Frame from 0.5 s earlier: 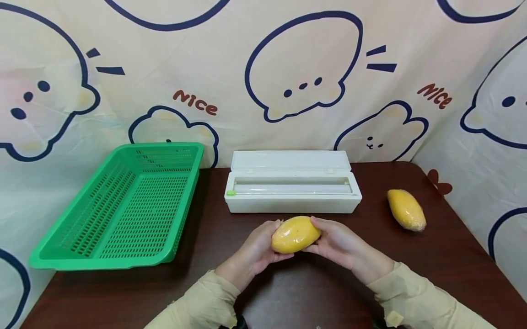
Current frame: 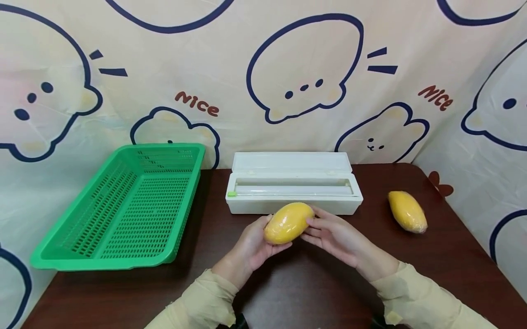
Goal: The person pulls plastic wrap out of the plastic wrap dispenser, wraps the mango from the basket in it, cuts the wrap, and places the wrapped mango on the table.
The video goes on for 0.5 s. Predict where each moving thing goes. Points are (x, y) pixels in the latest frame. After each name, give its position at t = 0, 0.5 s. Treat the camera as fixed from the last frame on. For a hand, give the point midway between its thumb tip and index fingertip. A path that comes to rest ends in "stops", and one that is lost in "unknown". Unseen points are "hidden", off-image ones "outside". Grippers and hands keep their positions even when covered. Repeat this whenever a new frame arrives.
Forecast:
plastic-wrapped yellow mango: (289, 223) (307, 227)
left hand: (273, 216) (290, 220)

